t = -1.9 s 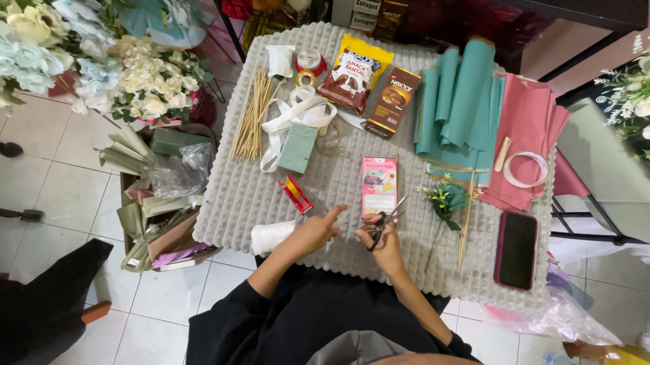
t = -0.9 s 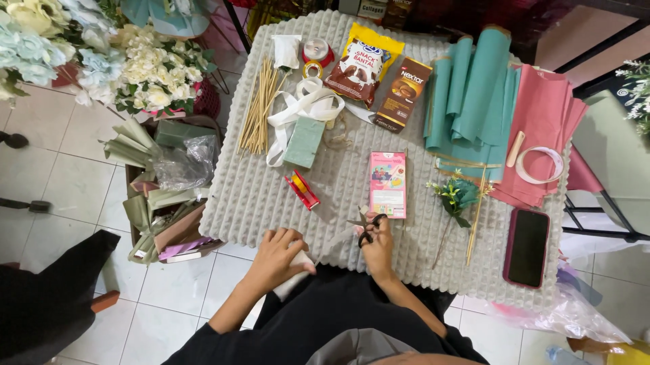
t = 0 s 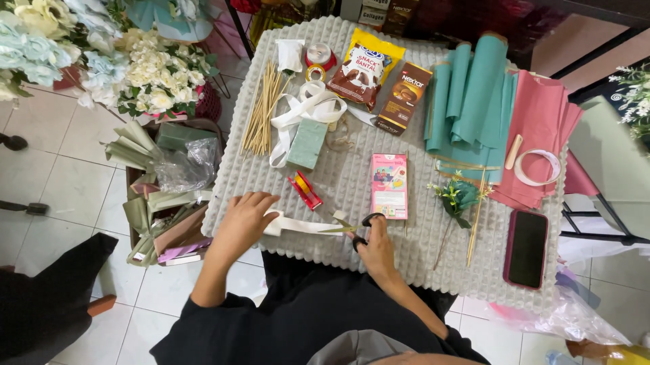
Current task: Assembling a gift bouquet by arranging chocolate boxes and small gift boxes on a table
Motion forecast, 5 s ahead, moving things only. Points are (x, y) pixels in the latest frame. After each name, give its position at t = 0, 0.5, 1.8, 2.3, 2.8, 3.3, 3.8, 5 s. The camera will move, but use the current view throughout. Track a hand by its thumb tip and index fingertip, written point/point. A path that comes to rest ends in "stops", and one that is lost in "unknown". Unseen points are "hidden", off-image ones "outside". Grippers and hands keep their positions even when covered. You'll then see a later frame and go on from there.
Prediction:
black-handled scissors: (354, 229) (391, 246) (429, 218) stops
pink snack box: (389, 187) (389, 187) (391, 183) (384, 194) (385, 203) stops
left hand: (278, 218)/(280, 200) (375, 210)/(374, 208) (391, 198)/(391, 185) (386, 218)/(380, 187) (379, 216)/(376, 190) (381, 217)/(375, 189) (381, 217)/(376, 189) (379, 216)/(378, 184)
right hand: (346, 234)/(367, 224) (388, 265)/(404, 243) (396, 206)/(398, 200) (399, 198)/(402, 196) (388, 192)/(391, 193) (386, 180)/(386, 184) stops

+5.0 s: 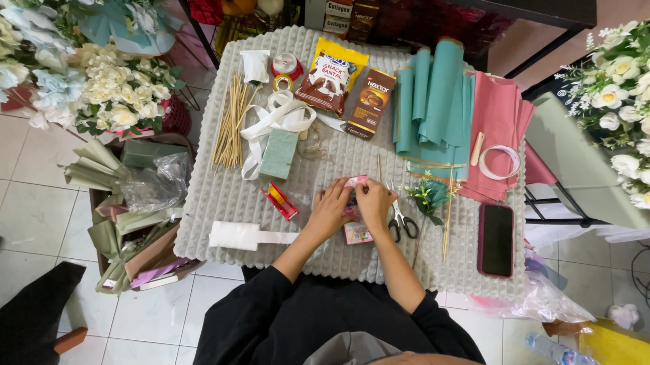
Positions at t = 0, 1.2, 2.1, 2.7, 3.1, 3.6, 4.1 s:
black-handled scissors: (399, 219) (397, 215) (367, 258) (340, 270) (338, 262) (331, 254) (383, 227)
left hand: (355, 222)/(352, 191) (356, 222)/(356, 192) (309, 235)/(309, 233) (314, 228)/(313, 223) (312, 227)/(311, 206) (314, 226)/(308, 198) (308, 234)/(304, 215)
right hand: (358, 184)/(360, 191) (399, 227)/(407, 220) (364, 276)/(353, 268) (326, 275)/(337, 277) (325, 266)/(335, 270) (321, 266)/(333, 270) (382, 237)/(387, 239)

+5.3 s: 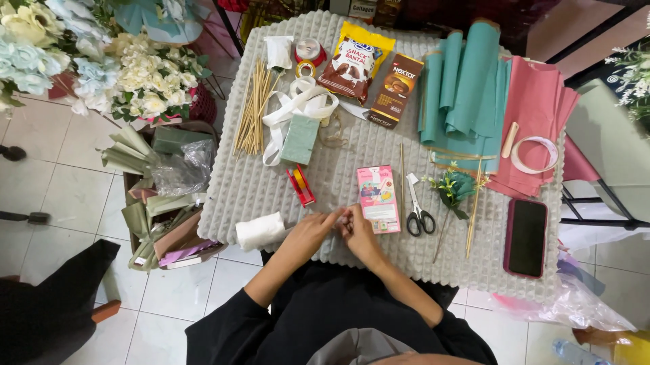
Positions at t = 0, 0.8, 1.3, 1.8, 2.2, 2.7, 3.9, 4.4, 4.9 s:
black-handled scissors: (417, 210) (417, 210) (417, 210) (417, 210) (417, 210) (425, 221) (420, 220) (431, 221) (430, 210)
white tape roll: (260, 231) (258, 208) stops
left hand: (329, 231)/(341, 212) (269, 224)/(278, 206) (311, 222)/(326, 220) (376, 253)/(390, 252) (381, 249)/(394, 249) (420, 235)/(423, 233) (415, 222)/(405, 219) (418, 224)/(418, 199) (378, 218)/(378, 212)
right hand: (338, 224)/(344, 215) (326, 225)/(334, 221) (413, 185)/(414, 175) (414, 184)/(414, 181) (417, 180)/(418, 182) (435, 200)/(434, 199) (486, 190)/(485, 190) (445, 202)/(446, 199) (389, 226)/(402, 206)

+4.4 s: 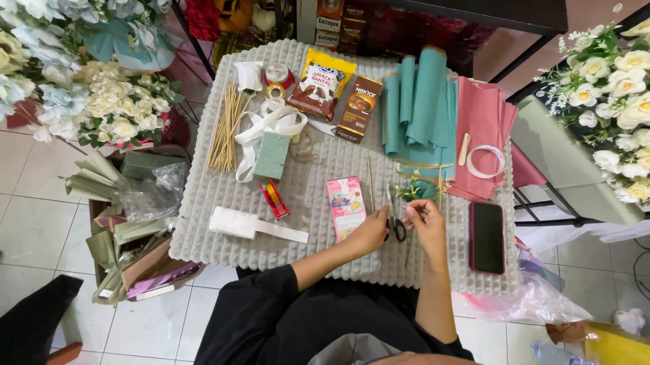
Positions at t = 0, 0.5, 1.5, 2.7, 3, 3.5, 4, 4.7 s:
black-handled scissors: (393, 219) (387, 201) stops
left hand: (388, 230)/(386, 207) (349, 226)/(349, 220) (349, 234)/(350, 217) (348, 234)/(349, 223) (354, 239)/(352, 229) (349, 227)/(351, 222) (347, 206)/(335, 185) (345, 208)/(336, 186)
right hand: (410, 206)/(411, 204) (361, 234)/(372, 213) (357, 238)/(366, 227) (366, 233)/(374, 231) (370, 207)/(374, 201) (380, 221)/(379, 210) (356, 203)/(344, 186) (359, 198)/(345, 182)

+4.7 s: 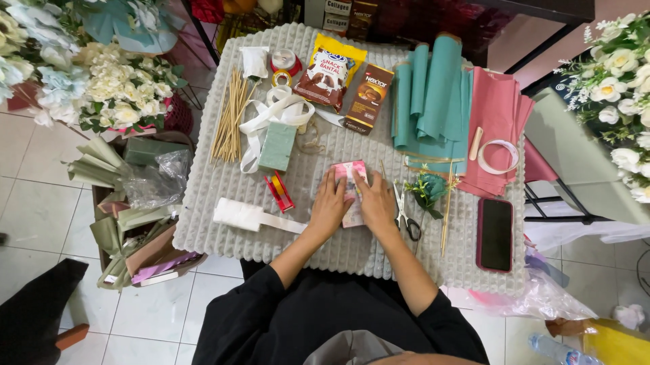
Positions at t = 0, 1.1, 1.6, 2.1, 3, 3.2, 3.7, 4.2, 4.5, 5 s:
single bamboo skewer: (385, 178) (385, 178) (385, 178) (385, 178) (385, 178) (385, 178) (385, 178) (385, 178) (393, 185) (372, 190)
left hand: (352, 200)/(343, 177) (360, 182)/(352, 161) (360, 182)/(352, 161) (360, 182)/(351, 161) (361, 181)/(352, 161) (361, 182)/(357, 170) (358, 187)/(354, 172) (360, 192)/(356, 174) (357, 190)/(356, 185) (348, 209)/(335, 180)
right hand: (366, 190)/(353, 173) (369, 230)/(351, 215) (371, 233)/(359, 215) (369, 234)/(352, 218) (368, 234)/(354, 215) (373, 236)/(357, 214) (372, 235)/(357, 211) (371, 238)/(352, 220) (391, 216)/(391, 203) (373, 209)/(372, 202)

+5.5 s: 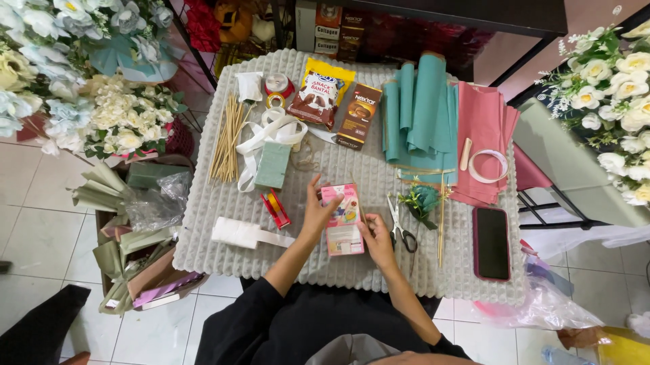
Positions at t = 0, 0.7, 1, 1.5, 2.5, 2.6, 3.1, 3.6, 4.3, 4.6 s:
black-handled scissors: (398, 228) (398, 228) (398, 228) (398, 228) (398, 228) (398, 228) (393, 227) (394, 251) (345, 276) (342, 273)
white tape roll: (236, 232) (236, 232) (236, 232) (236, 232) (236, 232) (236, 232) (236, 232) (236, 262) (252, 258) (257, 255)
pink snack box: (342, 219) (386, 192) (380, 198) (358, 165) (358, 143) stops
brown Nextar chocolate box: (359, 116) (359, 116) (347, 118) (328, 194) (340, 215) stops
single bamboo skewer: (361, 209) (408, 182) (397, 184) (388, 168) (370, 138) (368, 139) (369, 144) stops
left hand: (345, 198)/(320, 176) (369, 156)/(352, 129) (352, 151)/(342, 129) (342, 234)/(329, 211) (349, 252)/(342, 224) (344, 259)/(341, 220) (304, 243)/(307, 242) (300, 243)/(303, 241) (321, 246)/(315, 208) (326, 242)/(316, 206)
right hand: (359, 223)/(361, 216) (402, 200)/(406, 198) (392, 204)/(400, 200) (371, 189)/(379, 165) (349, 167)/(368, 152) (349, 169)/(367, 152) (393, 234)/(401, 234) (397, 260)/(397, 251) (342, 289)/(347, 292) (341, 285)/(348, 289)

